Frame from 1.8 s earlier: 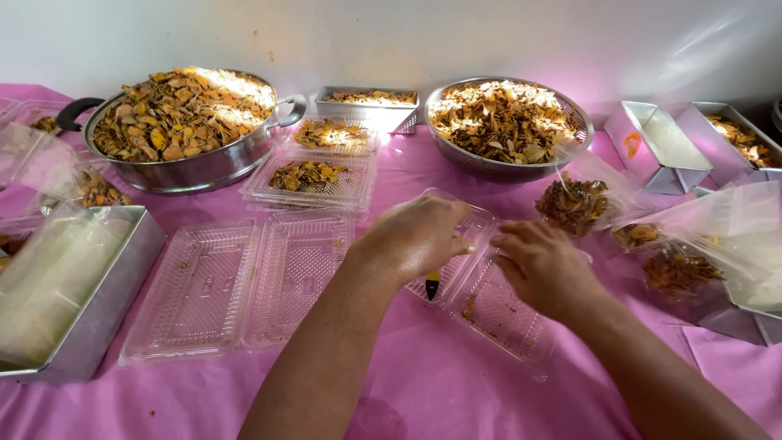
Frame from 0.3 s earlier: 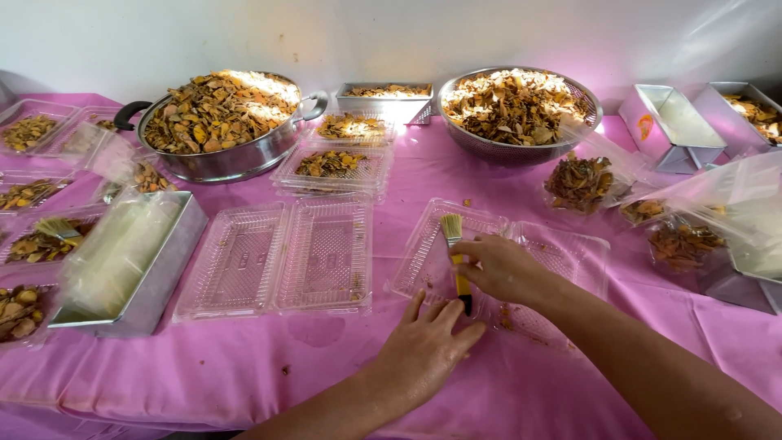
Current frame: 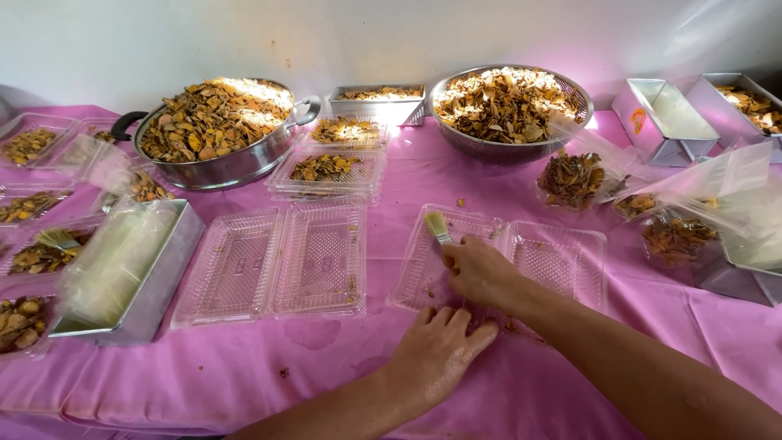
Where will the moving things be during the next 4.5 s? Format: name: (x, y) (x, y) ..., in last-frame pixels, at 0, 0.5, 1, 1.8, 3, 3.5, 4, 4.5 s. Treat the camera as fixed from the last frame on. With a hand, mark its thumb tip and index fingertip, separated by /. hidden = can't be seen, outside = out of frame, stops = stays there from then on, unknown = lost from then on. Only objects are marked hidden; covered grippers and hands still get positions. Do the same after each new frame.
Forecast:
yellow-handled paintbrush: (448, 251) (530, 199) (589, 173) (556, 193) (541, 203) stops
empty clear clamshell container: (501, 269) (495, 271) (477, 247) (269, 212) (276, 275) stops
left hand: (463, 335)/(488, 327) (482, 319)/(500, 317) (458, 282)/(484, 281) (238, 253)/(268, 241) (247, 286)/(280, 258) (327, 165)/(287, 184) (282, 171)/(270, 175) (285, 163)/(293, 167)
right hand: (452, 270)/(453, 274) (538, 231)/(532, 213) (596, 206)/(589, 197) (569, 226)/(562, 213) (562, 234)/(549, 223) (568, 227)/(552, 221) stops

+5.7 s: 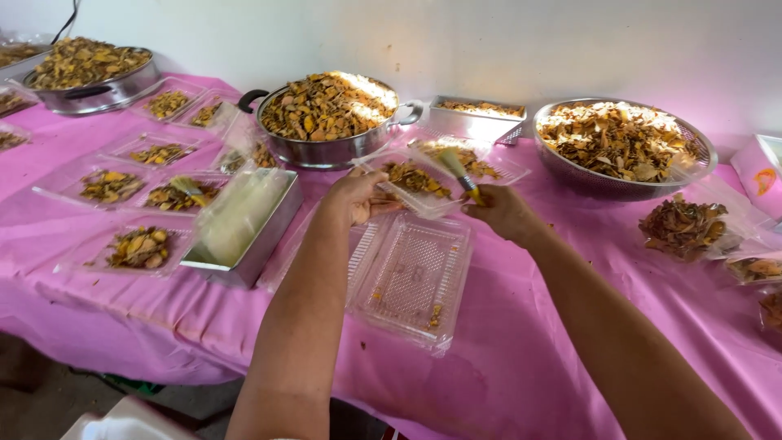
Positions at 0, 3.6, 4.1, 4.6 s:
yellow-handled paintbrush: (473, 191) outside outside (756, 337)
empty clear clamshell container: (370, 265) (71, 189) (117, 206) (170, 227)
empty clear clamshell container: (370, 271) (73, 201) (110, 218) (160, 241)
clear clamshell container of dried slices: (437, 171) (702, 405) stops
left hand: (387, 173)/(369, 164) (117, 254)/(74, 237) unknown
right hand: (464, 212)/(465, 199) outside/(727, 428) outside/(630, 419) (737, 361)/(730, 354)

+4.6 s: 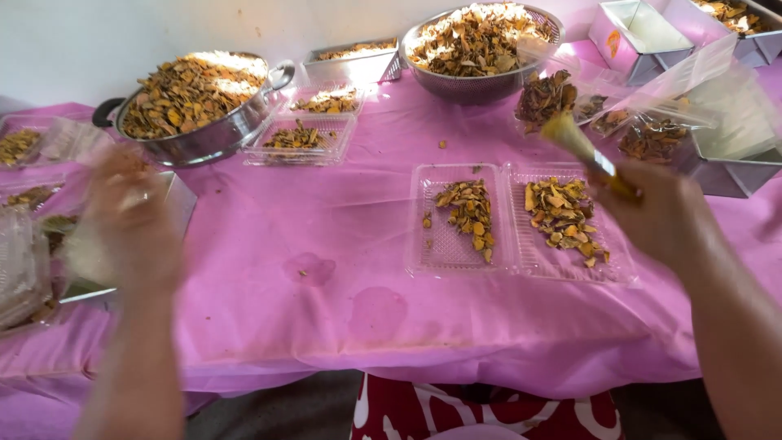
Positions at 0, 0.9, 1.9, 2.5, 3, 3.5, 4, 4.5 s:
yellow-handled paintbrush: (602, 166) (508, 164) (508, 170) (501, 172) (507, 169) (512, 169) (504, 133) (519, 167)
left hand: (162, 196)/(136, 174) (462, 223)/(467, 206) (446, 218)/(482, 192) (464, 225)/(484, 214) (431, 226)/(452, 227) (436, 244)/(465, 237) (441, 236)/(454, 241) (434, 179)/(424, 138)
right hand: (594, 191)/(591, 188) (523, 180)/(494, 164) (532, 192)/(484, 176) (512, 197)/(471, 181) (532, 199)/(482, 185) (545, 201)/(490, 185) (521, 152)/(491, 142) (527, 174)/(507, 147)

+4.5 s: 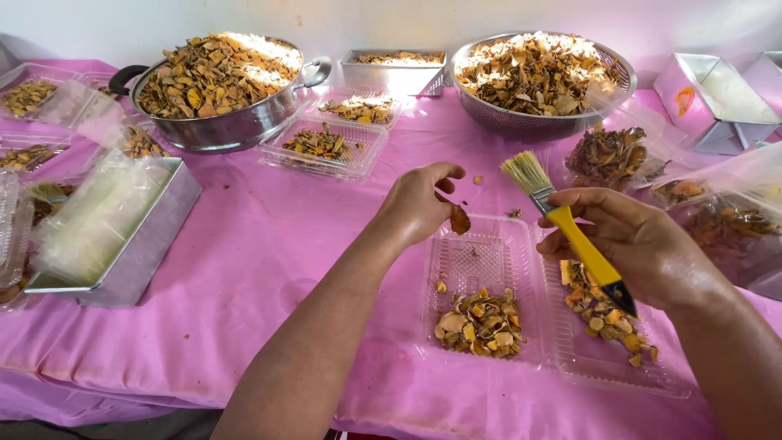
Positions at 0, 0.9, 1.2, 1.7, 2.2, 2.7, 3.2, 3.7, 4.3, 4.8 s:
yellow-handled paintbrush: (571, 231) (594, 247) (615, 232) (607, 228) (601, 232) (607, 231) (610, 230) (601, 259) (630, 230) (619, 231)
dried brown root slice: (459, 220) (490, 218) (492, 210) hidden hidden hidden hidden (455, 262) stops
small dried root slice: hidden hidden hidden hidden hidden hidden hidden (486, 229) (476, 244) (471, 245)
left hand: (467, 225)/(464, 174) (488, 211)/(481, 176) (489, 205)/(487, 174) (471, 305)/(492, 292) (453, 286)/(483, 299) (467, 289)/(477, 290) (471, 290)/(479, 297) (487, 230)/(488, 231) (478, 236)/(477, 242) (469, 298)/(487, 318)
right hand: (579, 242)/(559, 204) (555, 253)/(542, 228) (578, 228)/(565, 213) (577, 222)/(563, 209) (570, 228)/(559, 216) (575, 227)/(562, 212) (578, 225)/(564, 210) (562, 264)/(545, 246) (592, 230)/(577, 214) (583, 232)/(568, 215)

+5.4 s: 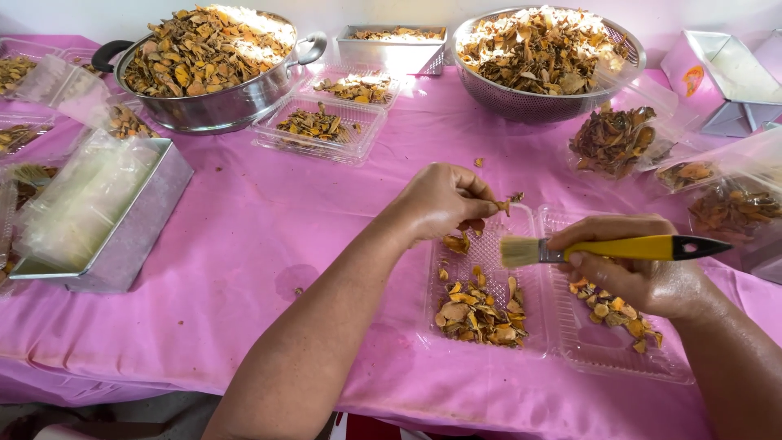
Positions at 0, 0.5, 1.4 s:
yellow-handled paintbrush: (613, 248) (633, 216) (584, 230)
clear clamshell container of dried slices: (546, 282) (546, 282) (560, 269)
small dried root slice: (501, 207) (486, 210) hidden
left hand: (495, 212)/(495, 210) (483, 213)/(489, 215) (454, 270)/(474, 281)
right hand: (573, 254)/(554, 242) (589, 218)/(575, 202) (566, 237)/(550, 218)

